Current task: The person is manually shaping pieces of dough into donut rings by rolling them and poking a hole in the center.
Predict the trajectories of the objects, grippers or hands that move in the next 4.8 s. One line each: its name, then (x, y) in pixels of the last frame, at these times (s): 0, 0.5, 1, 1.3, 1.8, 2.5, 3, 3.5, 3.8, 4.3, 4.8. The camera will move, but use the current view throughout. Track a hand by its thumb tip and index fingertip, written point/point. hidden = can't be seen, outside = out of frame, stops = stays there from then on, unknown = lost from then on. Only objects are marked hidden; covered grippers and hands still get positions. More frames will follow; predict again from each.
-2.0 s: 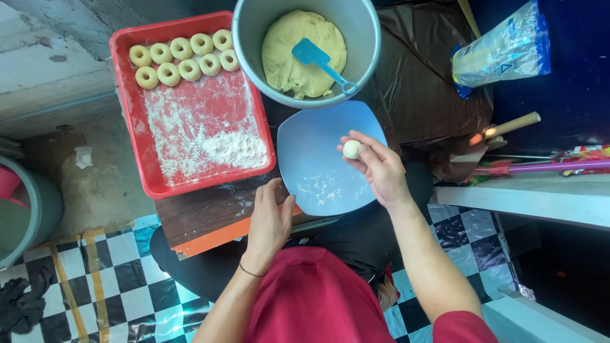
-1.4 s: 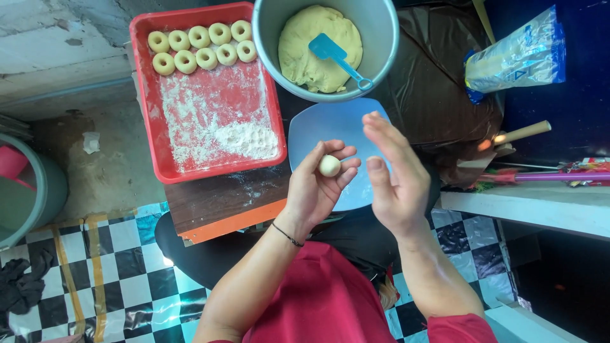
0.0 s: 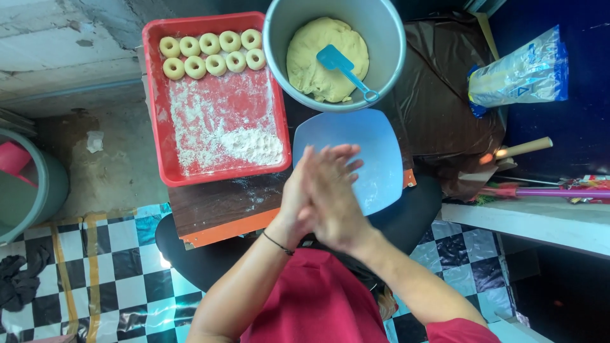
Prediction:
small piece of pale dough: hidden (335, 173) (332, 180) (330, 184) (330, 188) (322, 193) (292, 175) (298, 184) hidden hidden hidden
left hand: (308, 145)/(350, 145) (333, 170)/(342, 155) (332, 182)/(341, 167) (337, 187)/(342, 173) (336, 187)/(340, 180) (337, 199)/(338, 192) (304, 174)/(309, 164) (312, 182)/(322, 167) (324, 164)/(345, 145) (295, 153)/(330, 132) (313, 160)/(368, 153)
right hand: (293, 212)/(304, 163) (341, 185)/(348, 163) (344, 185)/(341, 176) (339, 190)/(335, 180) (347, 194)/(345, 186) (338, 202)/(332, 195) (365, 134)/(367, 131) (359, 97)/(349, 88) (302, 175)/(298, 129) (297, 237)/(296, 174) (321, 232)/(323, 159)

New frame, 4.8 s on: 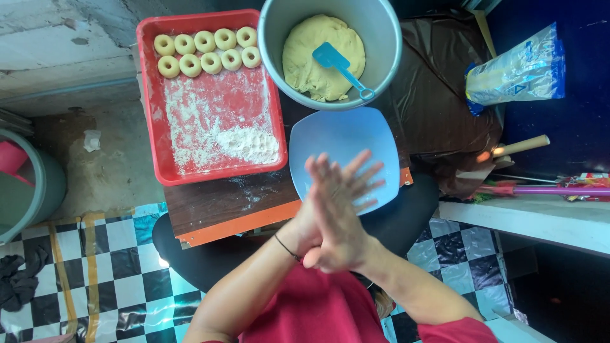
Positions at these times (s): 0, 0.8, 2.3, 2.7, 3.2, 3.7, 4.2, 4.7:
small piece of pale dough: hidden (344, 212) (350, 204) (346, 206) (341, 205) (336, 203) (337, 198) hidden
left hand: (309, 159)/(364, 151) (337, 175)/(362, 150) (349, 179)/(371, 148) (345, 188)/(369, 156) (347, 179)/(367, 147) (324, 249)/(341, 175) (318, 162)/(342, 138) (312, 158)/(340, 135)
right hand: (318, 230)/(319, 158) (354, 216)/(357, 135) (349, 222)/(358, 141) (326, 240)/(331, 159) (344, 223)/(352, 142) (362, 197)/(383, 133) (330, 213)/(328, 140) (313, 226)/(315, 160)

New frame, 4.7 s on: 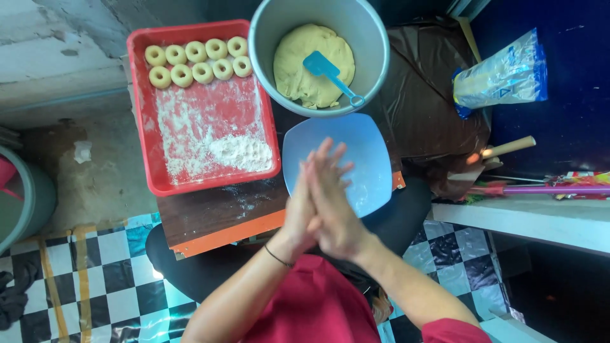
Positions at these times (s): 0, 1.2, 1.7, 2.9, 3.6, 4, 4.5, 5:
small piece of pale dough: hidden hidden hidden hidden hidden hidden (331, 173) (351, 179)
left hand: (302, 162)/(329, 139) (268, 179)/(264, 160) (246, 190)/(234, 189) (310, 153)/(351, 138) (294, 156)/(343, 142) (308, 166)/(342, 151) (317, 158)/(349, 145) (318, 171)/(339, 151)
right hand: (305, 230)/(305, 165) (361, 182)/(362, 154) (349, 191)/(344, 172) (288, 245)/(282, 192) (285, 242)/(285, 183) (299, 215)/(308, 160) (333, 187)/(340, 159) (365, 179)/(343, 166)

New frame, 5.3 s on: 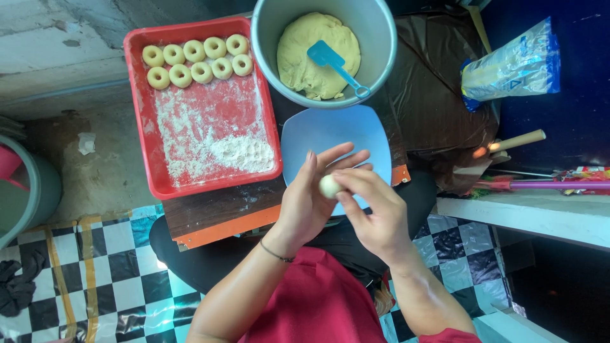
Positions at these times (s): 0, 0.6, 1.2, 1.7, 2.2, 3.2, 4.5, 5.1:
small piece of pale dough: (331, 186) (336, 186) (335, 185) (278, 172) (216, 158) (266, 167) (319, 172) (327, 183)
left hand: (312, 156)/(352, 145) (308, 144)/(357, 133) (309, 141)/(356, 129) (308, 158)/(345, 137) (179, 127)/(206, 127) (235, 134)/(269, 115) (299, 132)/(341, 120) (315, 137)/(360, 130)
right hand: (335, 192)/(334, 174) (370, 223)/(387, 123) (378, 181)/(371, 129) (305, 212)/(304, 158) (332, 180)/(324, 169) (322, 148)/(324, 145) (366, 188)/(363, 169) (328, 189)/(330, 171)

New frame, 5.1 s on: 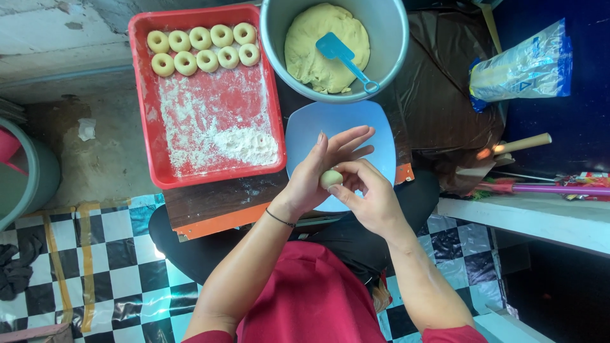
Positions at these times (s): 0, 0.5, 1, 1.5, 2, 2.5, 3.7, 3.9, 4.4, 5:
small piece of pale dough: (331, 179) (345, 169) (346, 167) (338, 174) (334, 175) (334, 179) (332, 180) (334, 179) (334, 173) (330, 166)
left hand: (320, 133)/(366, 126) (302, 141)/(334, 143) (286, 160)/(307, 157) (339, 179)/(340, 176) (322, 176)/(331, 177) (323, 178)/(332, 183) (315, 166)/(338, 177) (321, 173)/(340, 177) (323, 162)/(336, 171) (313, 154)/(326, 166)
right hand: (331, 186)/(333, 168) (343, 172)/(342, 167) (342, 171)/(342, 168) (343, 178)/(344, 165) (340, 178)/(339, 161) (344, 179)/(340, 166) (342, 174)/(337, 163) (342, 175)/(335, 163) (342, 167)/(338, 154) (343, 166)/(340, 149)

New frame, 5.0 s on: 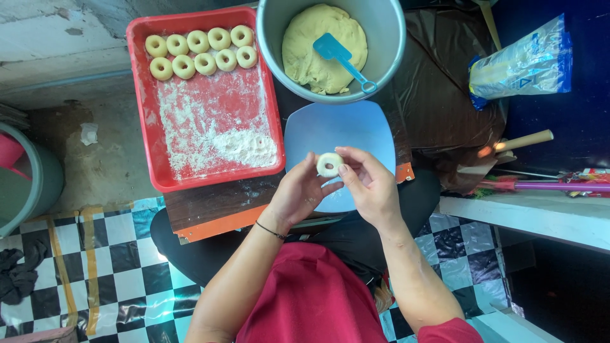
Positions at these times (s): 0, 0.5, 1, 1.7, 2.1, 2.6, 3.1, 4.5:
left hand: (312, 154)/(326, 166) (316, 145)/(337, 138) (331, 154)/(348, 153) (320, 152)/(334, 133) (326, 168)/(332, 172) (324, 168)/(338, 162) (322, 171)/(337, 165) (326, 165)/(342, 173)
right hand: (342, 166)/(339, 148) (336, 171)/(326, 158) (325, 195)/(327, 191) (335, 167)/(342, 155) (335, 168)/(334, 158) (340, 172)/(338, 155) (344, 166)/(348, 143) (340, 165)/(334, 153)

